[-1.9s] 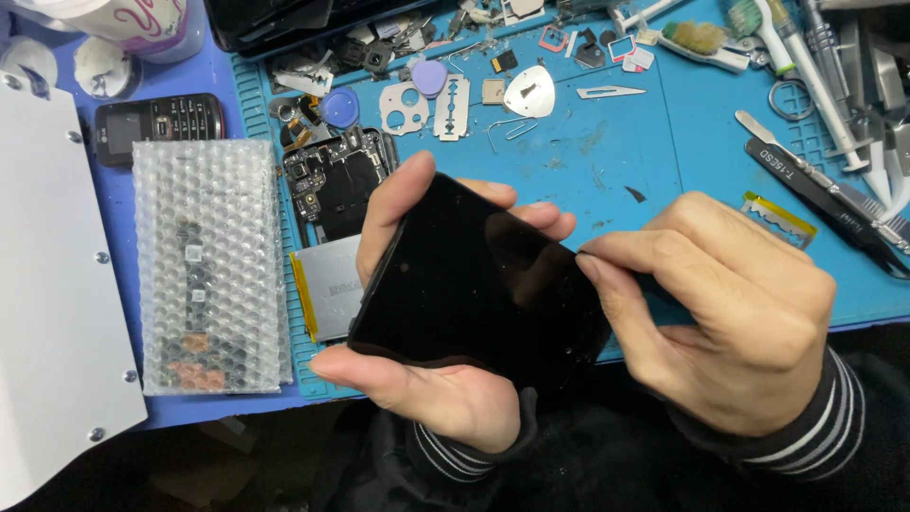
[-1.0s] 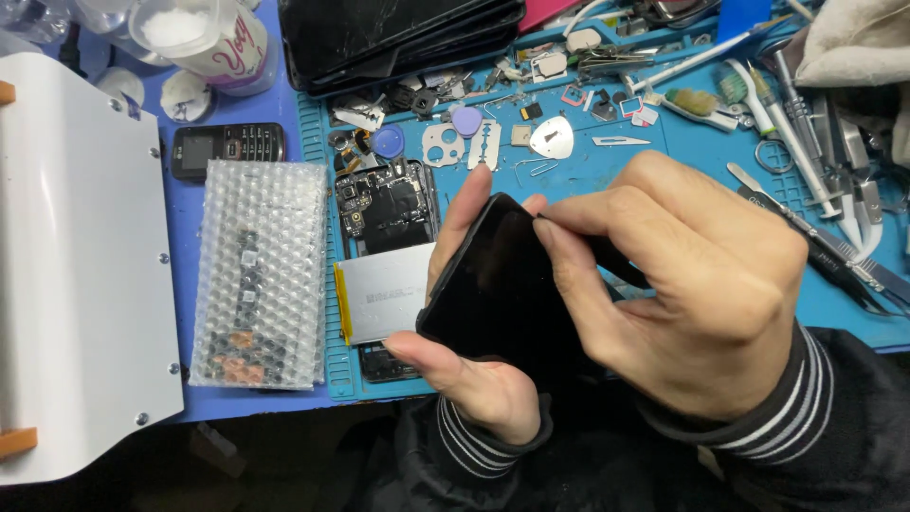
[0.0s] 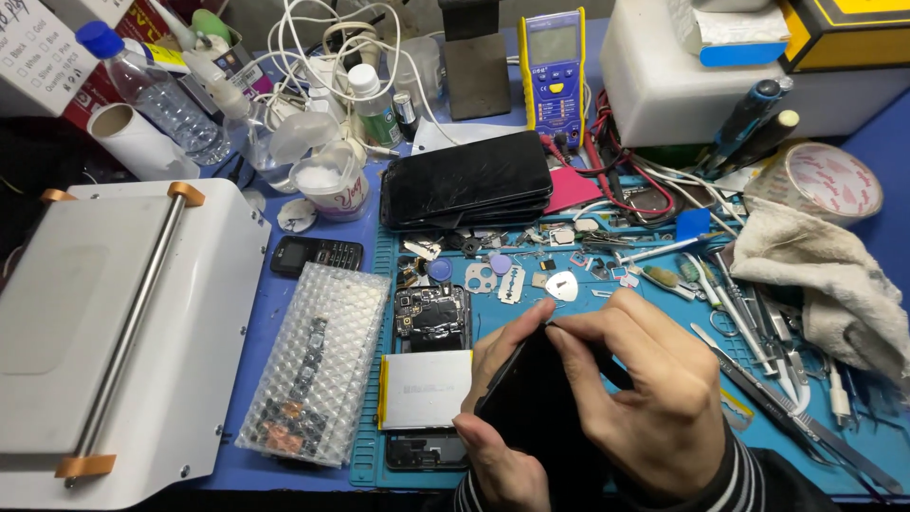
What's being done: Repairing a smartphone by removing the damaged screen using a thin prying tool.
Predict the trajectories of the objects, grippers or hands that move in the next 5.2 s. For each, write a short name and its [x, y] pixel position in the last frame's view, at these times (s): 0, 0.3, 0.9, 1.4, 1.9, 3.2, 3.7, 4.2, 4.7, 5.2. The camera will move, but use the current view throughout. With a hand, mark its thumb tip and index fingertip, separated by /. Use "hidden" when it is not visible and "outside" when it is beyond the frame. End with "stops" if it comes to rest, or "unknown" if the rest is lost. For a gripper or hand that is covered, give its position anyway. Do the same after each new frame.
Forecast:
cracked black smartphone screen: [537, 410] [542, 409] [556, 394] stops
thin black prying tool: [611, 370] [626, 378] [647, 393] [668, 412] [646, 387] [683, 436] [668, 422] [678, 443] [682, 448] [685, 454]
left hand: [455, 426]/[549, 316] [458, 424]/[555, 316] [462, 414]/[544, 315] [462, 405]/[533, 308] [475, 391]/[547, 312] [476, 392]/[526, 312] [472, 394]/[525, 315] [470, 408]/[524, 318] stops
right hand: [559, 337]/[562, 336] [573, 353]/[572, 347] [598, 376]/[598, 371] [620, 401]/[618, 395] [592, 363]/[598, 360] [635, 418]/[635, 415] [618, 402]/[620, 401] [629, 423]/[622, 410] [635, 423]/[626, 414] [638, 431]/[628, 416]

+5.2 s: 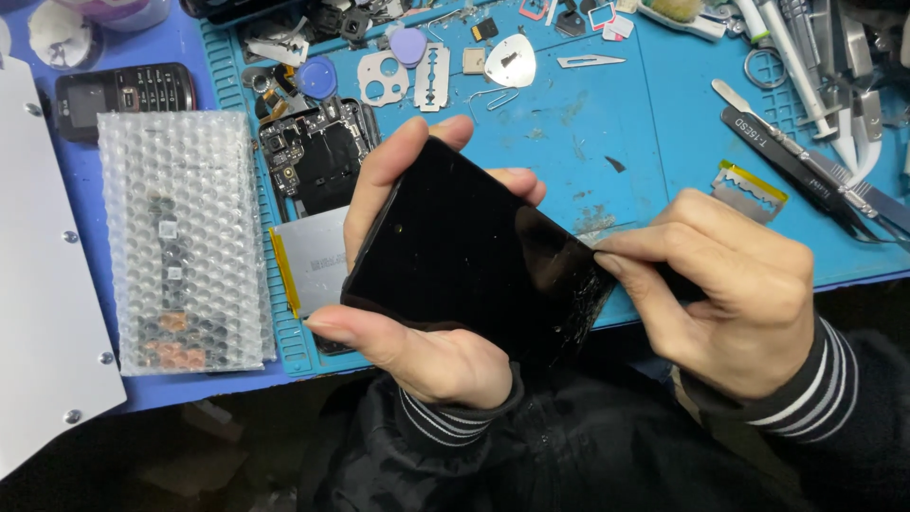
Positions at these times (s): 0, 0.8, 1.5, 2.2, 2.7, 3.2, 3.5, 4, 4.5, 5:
cracked black smartphone screen: [476, 255] [466, 254] [468, 257] [481, 252] [471, 259] [469, 260] [466, 261] [460, 259] stops
thin black prying tool: [678, 284] [677, 285] [661, 276] [674, 284] [676, 277] [597, 251] hidden hidden hidden hidden
left hand: [319, 336]/[418, 132] [304, 300]/[398, 133] [313, 314]/[401, 136] [327, 307]/[402, 133] [317, 307]/[403, 133] [309, 312]/[401, 136] [312, 304]/[407, 136] [308, 308]/[400, 137] stops
right hand: [614, 259]/[601, 246] [616, 263]/[617, 259] [599, 247]/[591, 242] [616, 257]/[612, 254] [602, 284]/[615, 222] [607, 251]/[602, 253] [589, 237]/[585, 242] [603, 249]/[598, 258] [574, 235]/[570, 243] [590, 247]/[584, 249]

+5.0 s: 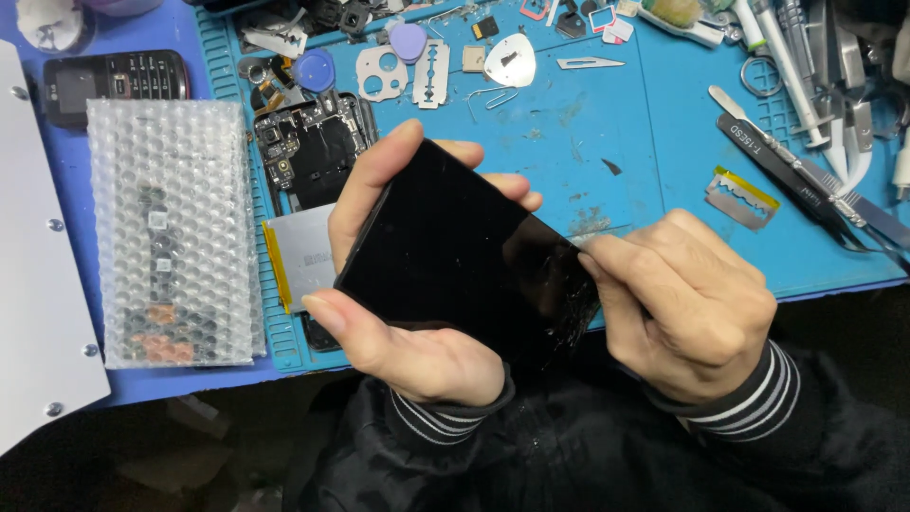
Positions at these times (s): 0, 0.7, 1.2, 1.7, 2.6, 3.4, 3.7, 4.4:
thin black prying tool: hidden [676, 282] [660, 286] [589, 255] [598, 260] [596, 261] hidden hidden
right hand: [592, 248]/[587, 249] [622, 272]/[621, 249] [609, 258]/[612, 258] [601, 252]/[595, 251] [607, 259]/[601, 254] [606, 259]/[601, 258] [598, 255]/[592, 251] [614, 269]/[594, 255]

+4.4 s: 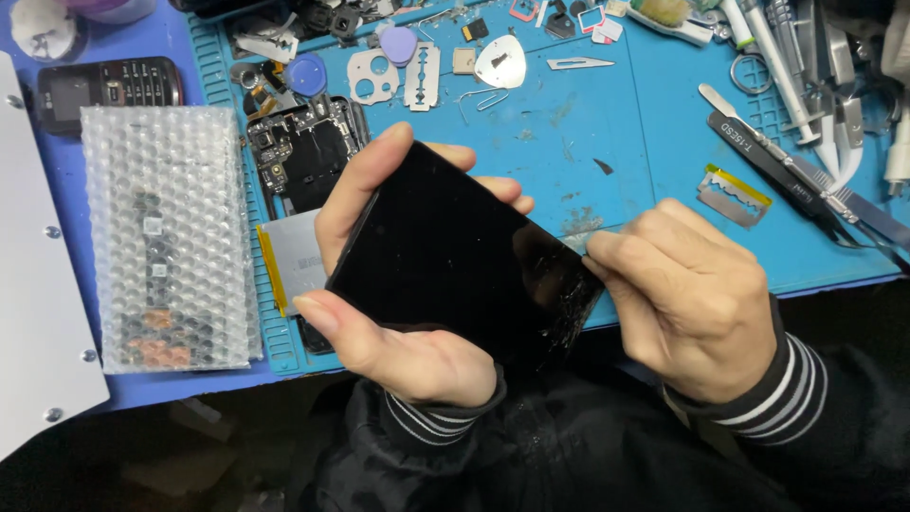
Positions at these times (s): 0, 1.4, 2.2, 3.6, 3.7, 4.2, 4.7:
cracked black smartphone screen: [461, 255] [456, 258] [453, 259] [454, 258] [448, 255] [454, 257] [450, 290]
left hand: [305, 312]/[395, 142] [308, 297]/[398, 142] [296, 310]/[396, 139] [296, 310]/[389, 135] [292, 309]/[381, 133] [298, 292]/[393, 128] [296, 302]/[425, 129]
right hand: [605, 266]/[585, 252] [577, 245]/[568, 245] [597, 259]/[587, 259] [600, 264]/[585, 259] [598, 264]/[579, 256] [593, 252]/[588, 254] [542, 218]/[537, 217]

